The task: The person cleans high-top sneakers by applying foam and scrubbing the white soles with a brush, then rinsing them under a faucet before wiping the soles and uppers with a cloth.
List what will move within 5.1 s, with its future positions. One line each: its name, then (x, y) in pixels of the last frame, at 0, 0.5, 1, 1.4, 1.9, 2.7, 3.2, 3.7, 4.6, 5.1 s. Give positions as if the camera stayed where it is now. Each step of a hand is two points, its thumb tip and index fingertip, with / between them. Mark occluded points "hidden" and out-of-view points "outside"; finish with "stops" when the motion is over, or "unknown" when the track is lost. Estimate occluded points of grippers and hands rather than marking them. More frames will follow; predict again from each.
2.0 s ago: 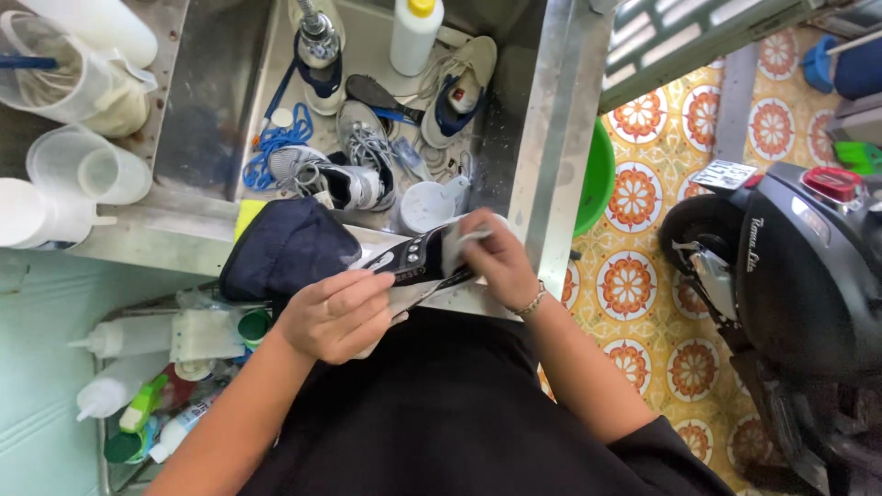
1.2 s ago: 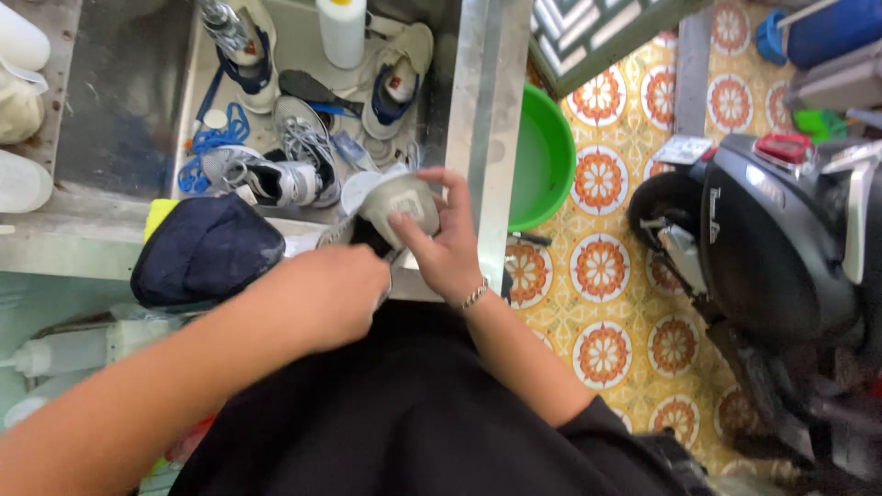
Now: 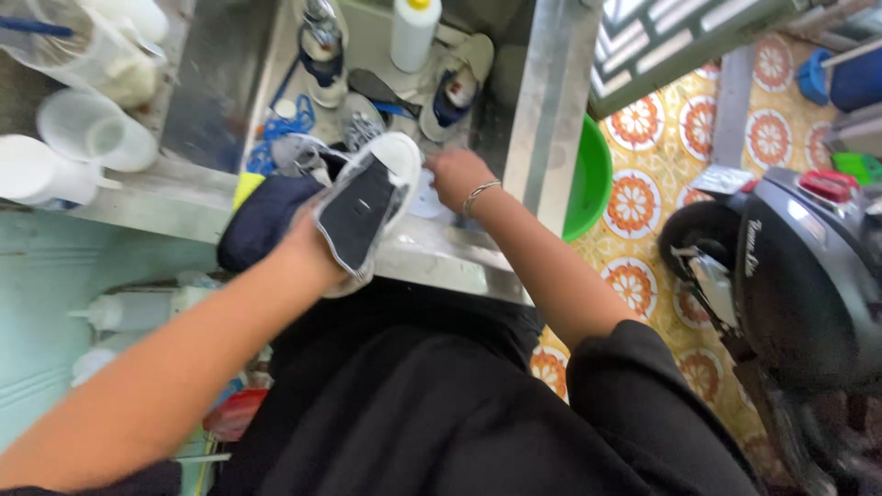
black high-top sneaker: (364, 207) (343, 191) (402, 206) (390, 213) hidden hidden hidden hidden hidden hidden
white scrub brush: hidden (416, 179) (452, 161) (466, 150) (415, 194) (445, 208) (422, 213) (418, 233) (419, 229) (399, 231)
left hand: (360, 216)/(372, 195) (331, 194)/(342, 170) (398, 194)/(413, 170) (390, 205)/(406, 181) unknown
right hand: (437, 187)/(428, 172) (434, 178)/(435, 175) (477, 187)/(467, 151) (471, 170)/(470, 146) (444, 216)/(445, 189) (452, 220)/(456, 198) (442, 238)/(438, 211) (446, 244)/(440, 216) (433, 256)/(432, 231) (417, 247)/(410, 220)

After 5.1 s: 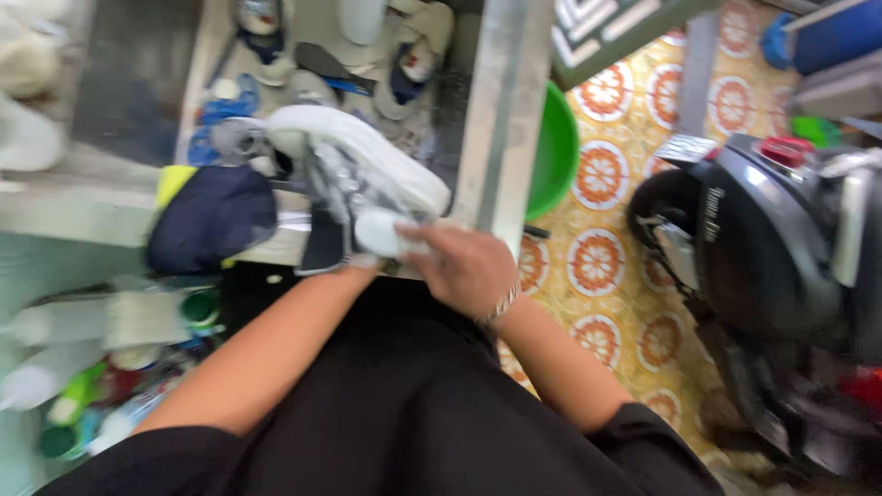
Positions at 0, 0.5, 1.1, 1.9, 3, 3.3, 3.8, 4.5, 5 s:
white scrub brush: (389, 234) (462, 210) (427, 261) (454, 228) (464, 207) (454, 232) (508, 166) (466, 164) (433, 163)
right hand: (409, 251)/(400, 223) (469, 232)/(473, 209) (439, 278)/(440, 255) (458, 240)/(464, 222) (472, 224)/(476, 204) (461, 247)/(462, 226) (503, 195)/(517, 171) (413, 199)/(415, 195) (449, 198)/(451, 158)

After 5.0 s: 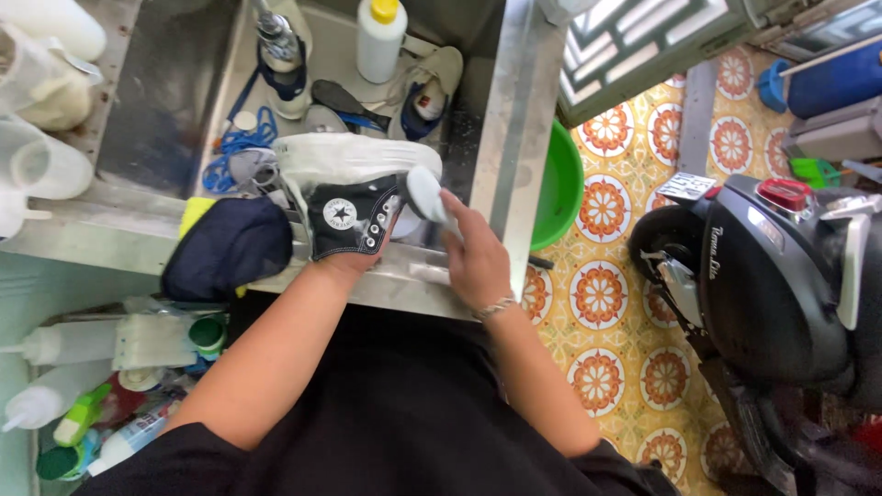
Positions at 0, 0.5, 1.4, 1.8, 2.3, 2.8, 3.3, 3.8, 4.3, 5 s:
black high-top sneaker: hidden (357, 187) (372, 189) (376, 188) (381, 198) (386, 185) (378, 190) (371, 188) (368, 192) (393, 184)
white scrub brush: (430, 198) (413, 212) (423, 212) (378, 251) (435, 186) (390, 248) (438, 201) (394, 251) (444, 209) (409, 221)
right hand: (446, 232)/(448, 194) (422, 240)/(436, 219) (424, 239)/(433, 210) (399, 268)/(405, 239) (429, 217)/(442, 194) (414, 261)/(417, 231) (438, 221)/(449, 196) (422, 265)/(425, 240) (439, 234)/(449, 206) (420, 252)/(425, 222)

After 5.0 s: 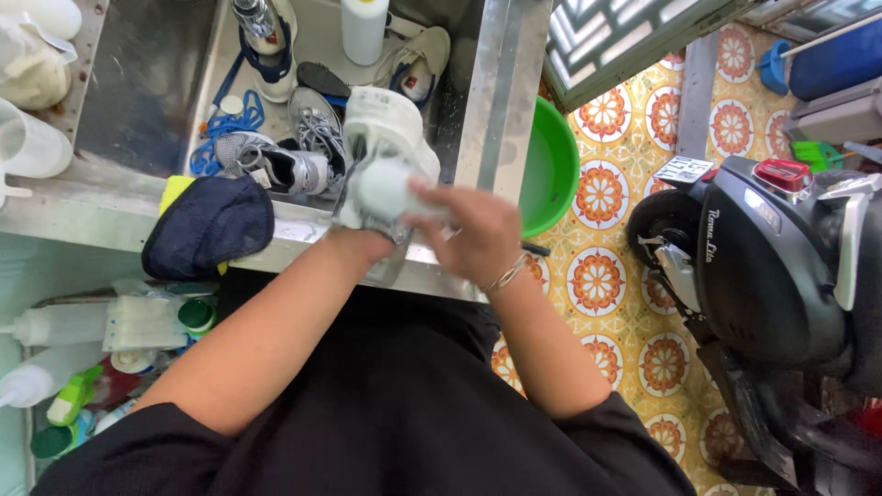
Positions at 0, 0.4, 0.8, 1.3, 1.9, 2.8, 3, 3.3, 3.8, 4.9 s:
black high-top sneaker: (382, 158) (389, 159) (372, 143) (386, 161) (363, 201) (253, 224) (277, 218) (363, 208) (376, 201) (375, 192)
white scrub brush: (394, 192) (396, 218) (414, 221) (461, 154) (425, 139) (434, 158) (437, 163) (440, 169) (414, 188) (383, 231)
left hand: (422, 181)/(430, 155) (422, 174)/(429, 151) (419, 163)/(427, 141) (413, 194)/(429, 176) (318, 240)/(341, 214) (262, 254)/(273, 220) (289, 260)/(293, 194) (344, 255)/(367, 193) (346, 244)/(378, 195) (326, 243)/(368, 206)
right hand: (406, 225)/(411, 193) (428, 230)/(437, 199) (433, 239)/(446, 209) (462, 184)/(482, 160) (388, 184)/(403, 157) (362, 199)/(358, 190) (374, 198)/(388, 189) (452, 209)/(450, 165) (424, 208)/(427, 179) (403, 256)/(401, 223)

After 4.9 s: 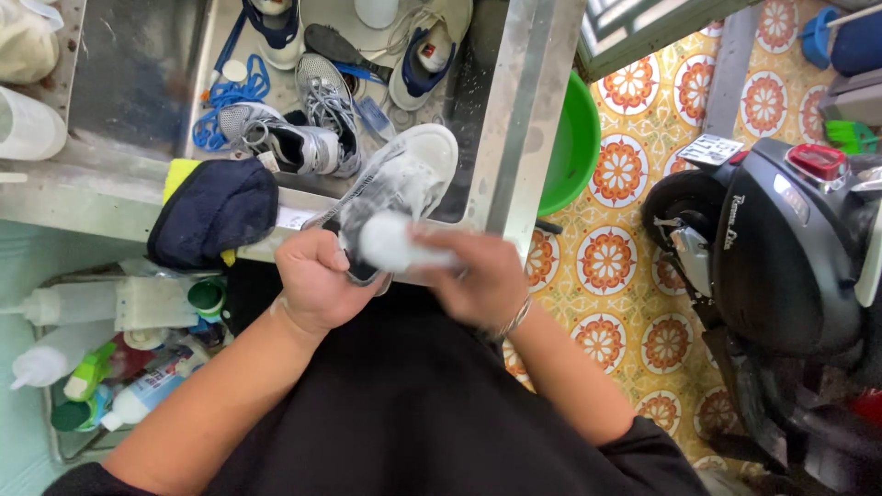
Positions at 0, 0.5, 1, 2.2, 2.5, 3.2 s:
black high-top sneaker: (390, 200) (390, 197) (388, 219) (363, 234) (363, 237) (352, 190)
white scrub brush: (398, 244) (388, 244) (448, 194) (452, 192) (458, 187) (416, 211)
left hand: (337, 254)/(383, 214) (339, 246)/(389, 215) (359, 281)/(400, 211) (275, 198)/(383, 191) (276, 205)/(382, 194) (375, 232)/(400, 214)
right hand: (419, 271)/(418, 237) (420, 261)/(416, 224) (451, 223)/(454, 190) (448, 223)/(452, 193) (446, 221)/(456, 191) (428, 231)/(433, 203)

